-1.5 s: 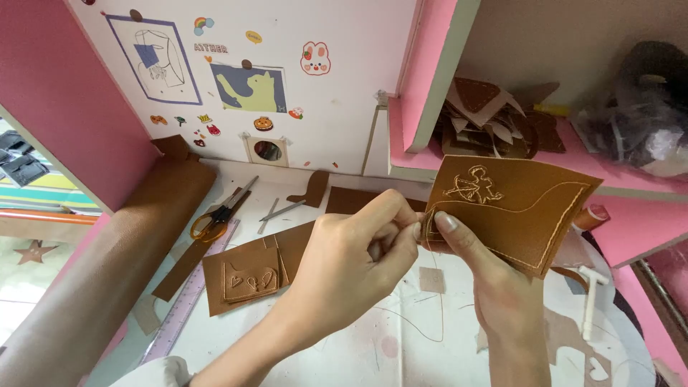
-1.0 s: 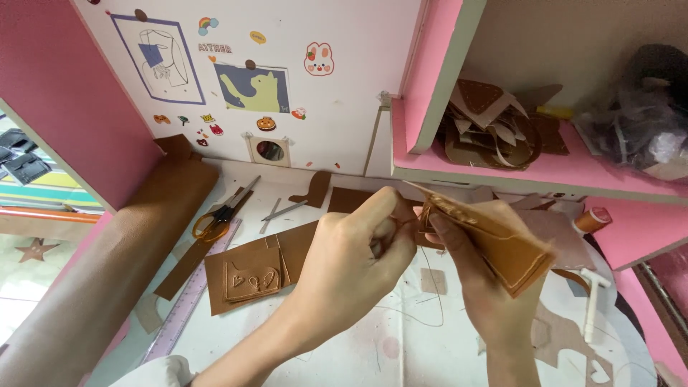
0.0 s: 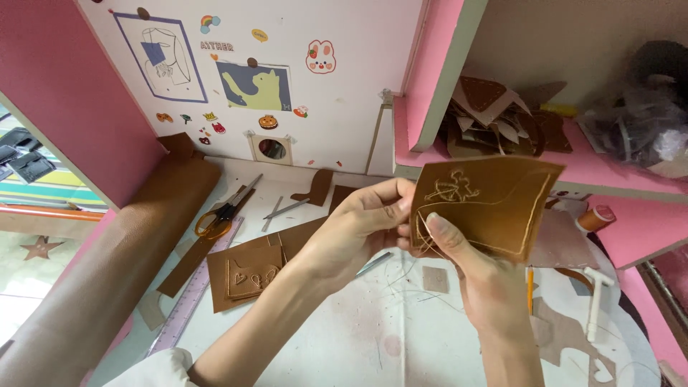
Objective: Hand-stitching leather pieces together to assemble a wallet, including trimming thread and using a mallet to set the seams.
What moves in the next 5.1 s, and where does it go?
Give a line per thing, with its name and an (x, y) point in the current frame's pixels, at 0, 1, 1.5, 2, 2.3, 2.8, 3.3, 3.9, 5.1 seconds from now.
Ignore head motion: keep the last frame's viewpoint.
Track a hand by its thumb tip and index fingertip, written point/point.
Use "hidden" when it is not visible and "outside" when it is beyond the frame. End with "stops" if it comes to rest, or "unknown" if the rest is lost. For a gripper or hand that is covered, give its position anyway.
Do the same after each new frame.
embroidered brown leather wallet piece: (484, 204) outside (675, 150) (429, 196) (430, 208) (434, 221) (439, 207) (433, 211) (431, 214)
sewing needle with thread: (410, 206) (102, 118) (161, 107) (412, 205) (415, 208) (397, 207) (440, 216) (437, 219) (431, 218)
left hand: (417, 200)/(409, 220) (101, 116)/(113, 122) (164, 102)/(154, 93) (401, 203)/(420, 195) (418, 206)/(416, 212) (394, 201)/(418, 158) (435, 225)/(435, 218) (430, 227)/(432, 221) (426, 225)/(428, 226)
right hand: (435, 217)/(442, 188) outside/(665, 190) (631, 178)/(602, 193) (455, 199)/(465, 154) (443, 211)/(448, 196) (455, 198)/(465, 196) (466, 201)/(461, 206) (457, 205)/(450, 212) (450, 206)/(448, 215)

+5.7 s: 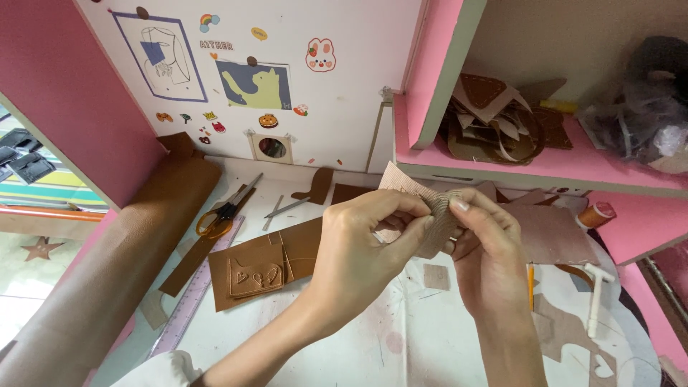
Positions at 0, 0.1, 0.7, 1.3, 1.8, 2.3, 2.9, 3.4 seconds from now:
embroidered brown leather wallet piece: (428, 209) (430, 208) (405, 235) (513, 264) (508, 237) (461, 225) (463, 262) (480, 298)
sewing needle with thread: (434, 213) (434, 212) (387, 181) (8, 132) (165, 80) (448, 219) (450, 206) (439, 220)
left hand: (424, 222)/(431, 219) (423, 222)/(430, 217) (386, 173)/(385, 181) (34, 140)/(32, 119) (153, 95)/(171, 72) (438, 226)/(446, 220) (443, 220)/(452, 207) (440, 225)/(442, 237)
right hand: (455, 203)/(448, 209) (455, 204)/(448, 212) (416, 219)/(415, 225) (521, 231)/(503, 235) (533, 209)/(519, 207) (478, 202)/(473, 199) (455, 224)/(452, 219) (457, 245)/(458, 255)

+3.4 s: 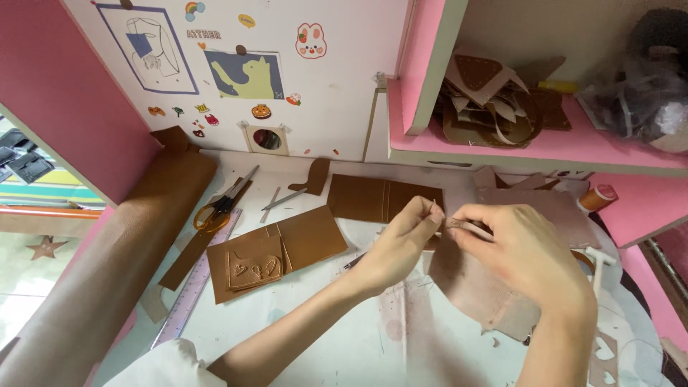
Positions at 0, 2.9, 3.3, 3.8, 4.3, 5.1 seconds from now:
embroidered brown leather wallet piece: (478, 285) (569, 178) (455, 193) (445, 205) (441, 208) (416, 209)
sewing needle with thread: (435, 207) hidden (429, 214) (451, 203) (447, 201) (432, 199)
left hand: (437, 212)/(439, 225) (24, 136)/(25, 96) (421, 221)/(430, 210) (444, 213)/(428, 218) (434, 208)/(426, 214) (417, 196)/(417, 203)
right hand: (454, 233)/(455, 242) (610, 152)/(610, 145) (489, 178)/(498, 163) (472, 196)/(467, 188) (468, 195)/(458, 193) (441, 199)/(430, 204)

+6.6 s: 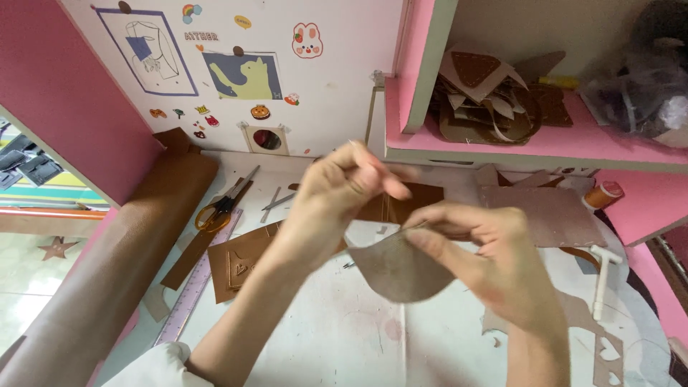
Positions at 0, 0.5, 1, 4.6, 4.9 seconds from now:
embroidered brown leather wallet piece: (402, 266) (447, 212) (526, 201) (595, 250) (507, 342)
sewing needle with thread: (378, 174) (41, 75) (33, 100) hidden hidden
left hand: (378, 168)/(375, 183) (50, 78)/(63, 82) outside/(10, 86) unknown
right hand: (408, 237)/(402, 233) (468, 194)/(471, 191) (554, 170)/(560, 162) (655, 242)/(636, 229) (541, 306)/(501, 289)

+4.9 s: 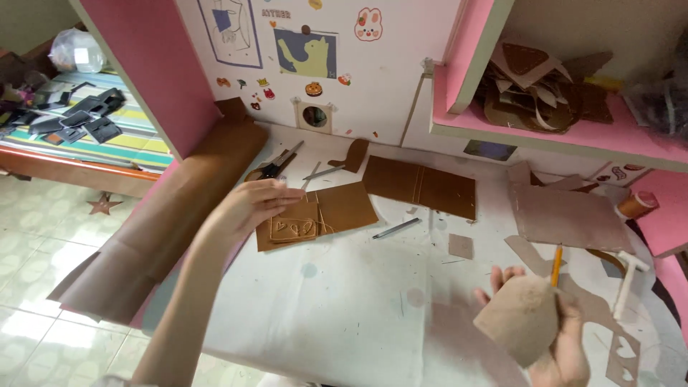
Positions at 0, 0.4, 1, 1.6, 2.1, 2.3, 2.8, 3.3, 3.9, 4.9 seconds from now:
embroidered brown leather wallet piece: (520, 318) (539, 346) (534, 324) (509, 307) (504, 302) (499, 303) (496, 308) (538, 313) (541, 336) (541, 330)
orange-handled scissors: (273, 169) (278, 159) (298, 183) (451, 345) (455, 343) (463, 334) (467, 329) (372, 275) (261, 273) (258, 285)
left hand: (279, 189)/(287, 188) (268, 163)/(279, 147) (291, 204)/(281, 212) (454, 375)/(424, 367) (463, 372)/(439, 369) (465, 365)/(454, 365) (464, 360)/(447, 368) (364, 291)/(371, 287) (244, 263)/(261, 251) (261, 296)/(266, 285)
right hand: (558, 288)/(521, 271) (554, 296)/(536, 298) (565, 313)/(563, 310) (542, 297)/(545, 295) (534, 296)/(538, 295) (522, 295)/(526, 296) (518, 295)/(521, 297) (579, 313)/(575, 309) (493, 365)/(508, 359) (487, 357)/(479, 332)

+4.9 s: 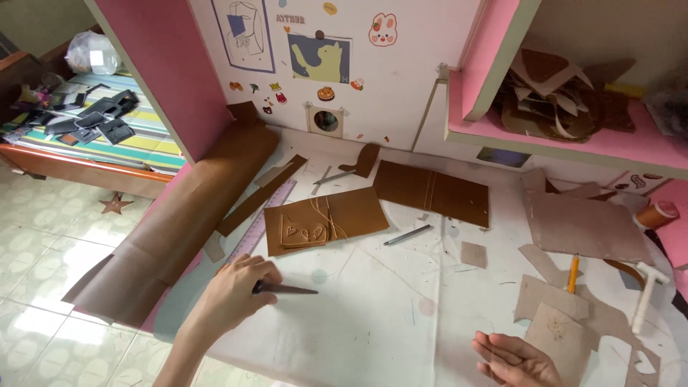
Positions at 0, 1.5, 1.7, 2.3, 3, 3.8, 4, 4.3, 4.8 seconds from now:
orange-handled scissors: (269, 288) (213, 261) stops
left hand: (271, 299)/(276, 287) (405, 240)/(409, 245) (405, 245)/(399, 259) (403, 248)/(399, 260) (404, 251)/(410, 255) (406, 251)/(404, 250) (410, 256)/(414, 236) (412, 248)/(411, 252) (389, 230)/(386, 239)
right hand: (497, 364)/(490, 339) (408, 249)/(410, 249) (415, 250)/(413, 251) (413, 254)/(413, 260) (416, 254)/(413, 256) (422, 255)/(420, 256) (421, 253)/(419, 255) (416, 257)/(415, 261) (407, 264)/(411, 274)

